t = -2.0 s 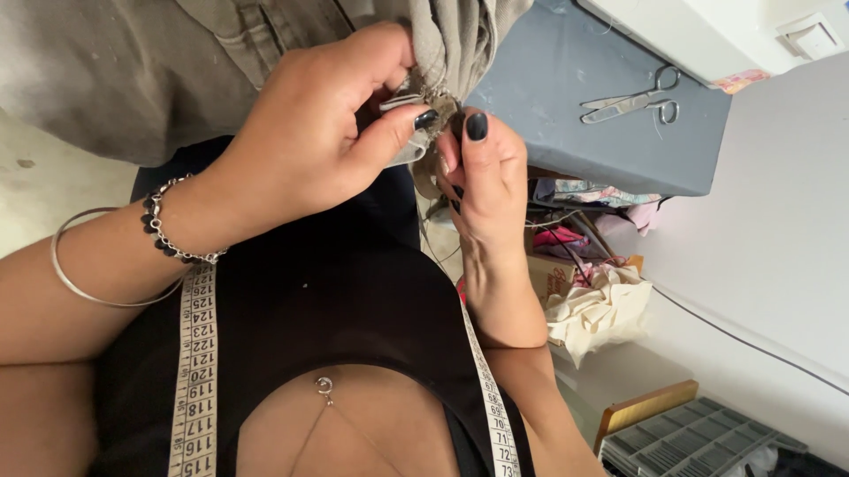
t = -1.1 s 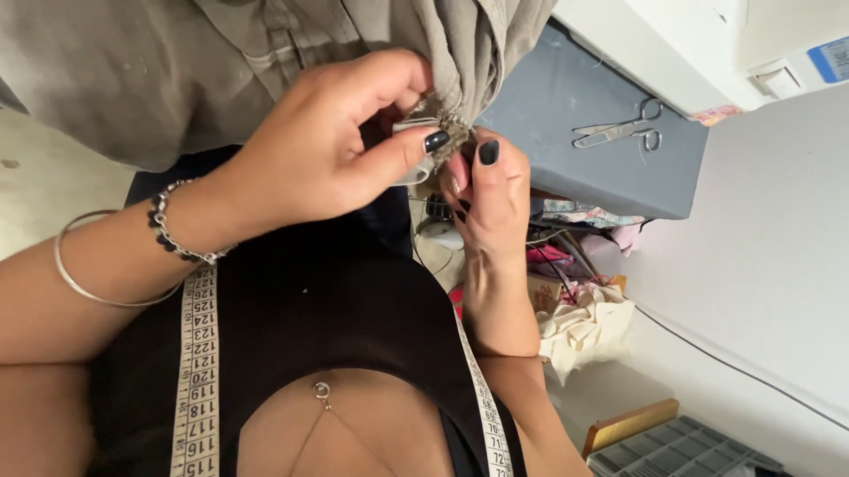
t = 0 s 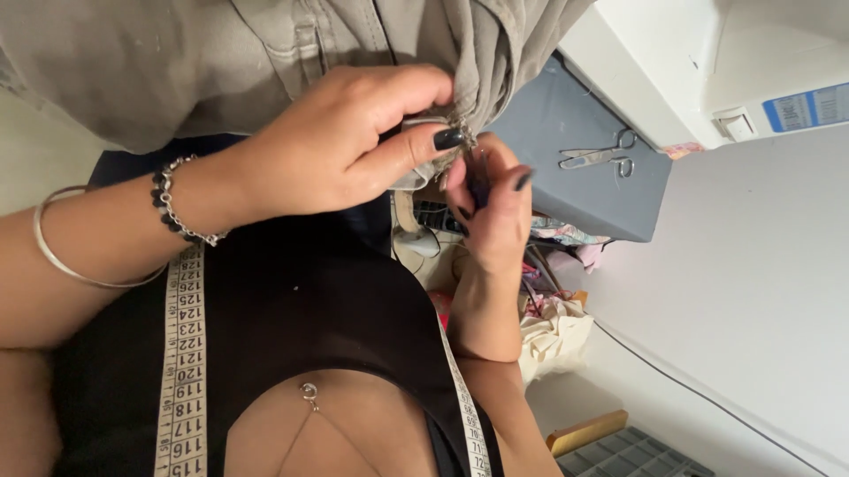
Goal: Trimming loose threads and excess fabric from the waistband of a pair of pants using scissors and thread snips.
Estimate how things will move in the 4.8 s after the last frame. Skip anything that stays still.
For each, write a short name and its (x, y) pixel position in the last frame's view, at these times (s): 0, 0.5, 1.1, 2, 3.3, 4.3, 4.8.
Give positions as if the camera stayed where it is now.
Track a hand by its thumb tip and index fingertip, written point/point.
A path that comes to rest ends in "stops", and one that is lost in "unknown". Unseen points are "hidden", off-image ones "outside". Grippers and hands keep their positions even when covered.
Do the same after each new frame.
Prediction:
khaki pants: (305, 50) (298, 47) (301, 50) (314, 44) (313, 67) (310, 62) (302, 71)
blue-handled thread snips: (476, 175) (482, 173) (475, 153) (468, 142) (472, 176) (486, 178) (479, 187)
left hand: (446, 132)/(439, 119) (455, 125)/(428, 126) (451, 126)/(426, 122) (447, 129)/(414, 134) (445, 136)/(424, 138) (435, 132)/(411, 131) (437, 126)/(410, 127)
right hand: (522, 167)/(448, 181) (510, 154)/(463, 179) (496, 135)/(466, 183) (484, 145)/(469, 161) (513, 166)/(458, 172) (510, 179)/(463, 177) (508, 188)/(452, 193)

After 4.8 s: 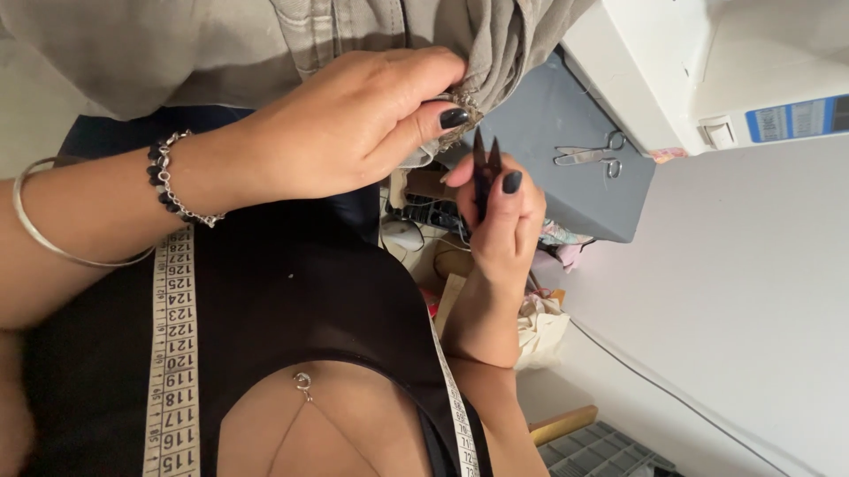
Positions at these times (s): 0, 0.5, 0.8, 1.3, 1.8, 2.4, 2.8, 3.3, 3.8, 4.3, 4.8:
khaki pants: (312, 42) (311, 49) (311, 47) (322, 30) (319, 34) (302, 32) (299, 30) (306, 31) (306, 29) (316, 20) (320, 17)
blue-handled thread snips: (484, 175) (481, 170) (483, 162) (473, 156) (539, 151) (509, 147) (498, 131) (495, 125) (488, 196) (458, 166) (466, 164)
left hand: (446, 110)/(419, 110) (449, 110)/(421, 111) (455, 115)/(427, 116) (456, 125)/(436, 126) (458, 128)/(435, 121) (423, 116)/(411, 106) (461, 136)/(397, 132) (434, 110)/(421, 119) (411, 119)/(420, 121) (430, 95)/(408, 131) (429, 96)/(432, 112)
right hand: (515, 176)/(455, 181) (507, 168)/(452, 179) (519, 148)/(454, 172) (502, 146)/(454, 182) (569, 159)/(508, 185) (471, 129)/(481, 115) (468, 125)/(471, 120) (465, 121)/(471, 119) (519, 193)/(469, 200) (475, 166)/(435, 195) (480, 152)/(451, 196)

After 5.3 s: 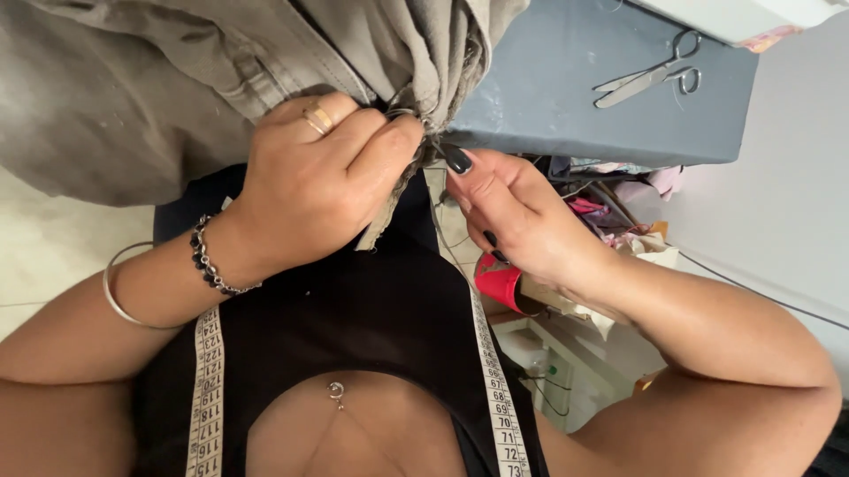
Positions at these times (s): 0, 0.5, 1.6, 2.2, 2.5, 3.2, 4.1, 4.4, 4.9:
khaki pants: (259, 73) (255, 84) (270, 88) (265, 85) (263, 83) (263, 74) stops
blue-handled thread snips: (451, 159) (508, 165) (515, 174) (459, 172) (456, 166) (456, 158) (495, 197) (454, 169) (450, 172)
left hand: (399, 120)/(407, 131) (396, 147)/(396, 156) (402, 146)/(400, 155) (400, 139)/(399, 162) (395, 132)/(391, 168) (399, 127)/(401, 158) (399, 149)/(398, 162) stops
right hand: (456, 162)/(473, 209) (458, 161)/(469, 124) (537, 182)/(482, 188) (482, 176)/(449, 209) (476, 176)/(457, 214) (468, 165)/(468, 217) (506, 197)/(492, 238) (473, 176)/(465, 219) (472, 179)/(467, 222)

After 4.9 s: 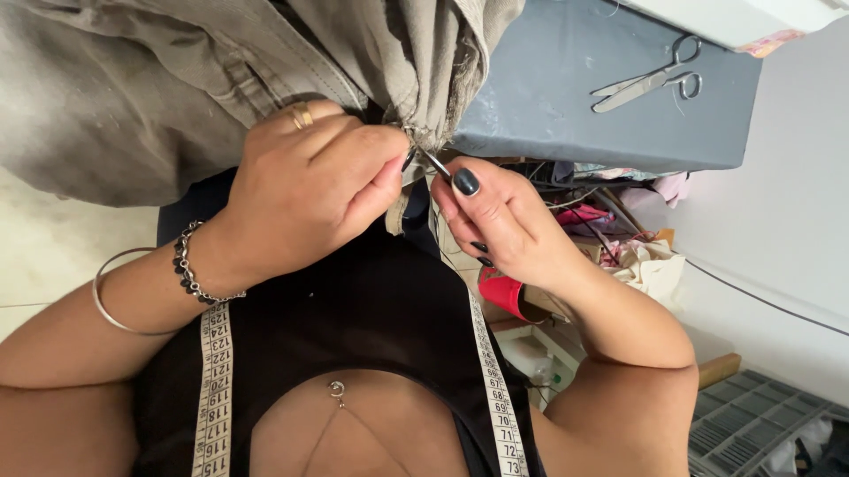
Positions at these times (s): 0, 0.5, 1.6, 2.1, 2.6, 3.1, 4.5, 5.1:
khaki pants: (259, 73) (256, 68) (226, 99) (231, 104) (240, 102) (229, 105) (231, 113) (224, 116)
blue-handled thread snips: (440, 170) (432, 157) (457, 136) (472, 140) (462, 140) (461, 145) (437, 172) (436, 175)
left hand: (388, 144)/(383, 162) (390, 134)/(376, 167) (363, 139)/(358, 163) (389, 150)/(377, 151) (394, 153)/(384, 168) (380, 156)/(390, 157) (361, 136)/(373, 155) (351, 142)/(359, 162)
right hand: (461, 176)/(458, 220) (450, 167)/(450, 213) (429, 132)/(429, 113) (434, 138)/(432, 125) (433, 143)/(437, 120) (429, 144)/(433, 128) (451, 175)/(434, 208) (449, 178)/(443, 213)

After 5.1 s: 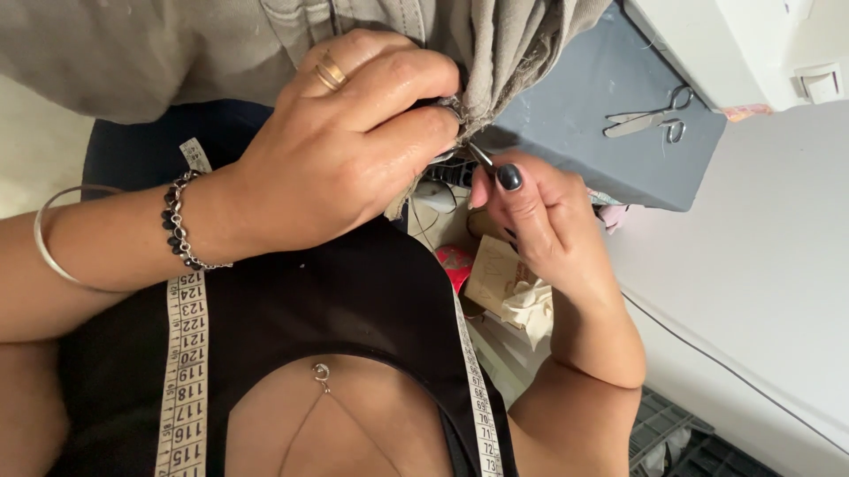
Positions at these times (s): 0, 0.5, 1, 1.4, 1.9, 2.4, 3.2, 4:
khaki pants: (292, 42) (296, 38) (307, 20) (300, 31) (292, 46) (306, 53) (294, 56) (318, 60)
blue-handled thread snips: (484, 164) (482, 165) (473, 147) (564, 175) (507, 150) (520, 151) (518, 142) (539, 173)
left hand: (434, 111)/(425, 135) (438, 108)/(430, 136) (445, 111)/(437, 136) (439, 127)/(431, 140) (454, 142)/(420, 146) (453, 128)/(425, 138) (451, 145)/(450, 151) (459, 154)/(456, 153)
right hand: (506, 172)/(474, 205) (499, 165)/(487, 211) (489, 158)/(499, 214) (534, 187)/(525, 182) (468, 134)/(477, 110) (479, 133)/(492, 99) (485, 134)/(497, 116) (518, 181)/(505, 160)

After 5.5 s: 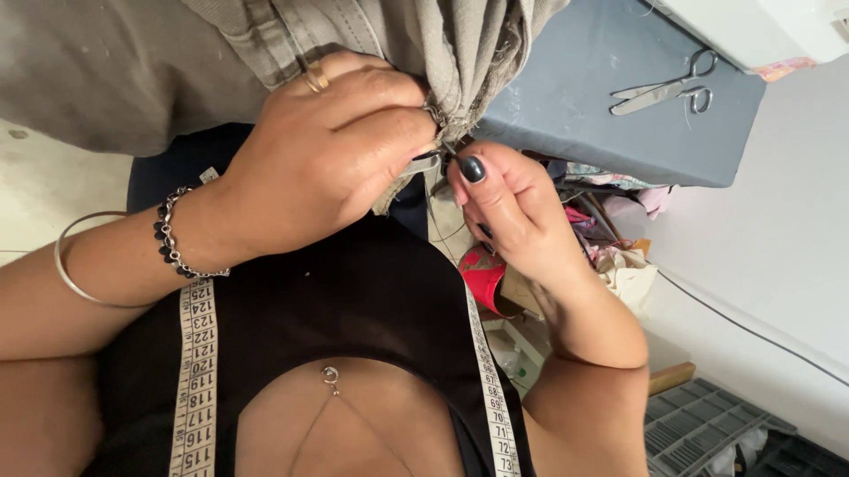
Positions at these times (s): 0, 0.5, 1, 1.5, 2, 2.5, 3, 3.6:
blue-handled thread snips: (455, 159) (455, 166) (456, 168) (447, 163) (456, 161) (455, 158) (458, 155) (524, 187)
left hand: (410, 116)/(411, 142) (415, 136)/(416, 143) (418, 134)/(405, 148) (418, 136)/(397, 152) (427, 141)/(411, 151) (427, 146)/(415, 155) (419, 140)/(409, 147) (406, 153)/(410, 140)
right hand: (472, 161)/(462, 204) (472, 169)/(462, 211) (477, 178)/(457, 212) (470, 174)/(448, 208) (471, 177)/(451, 207) (474, 162)/(462, 209) (475, 169)/(448, 205) (453, 184)/(501, 176)

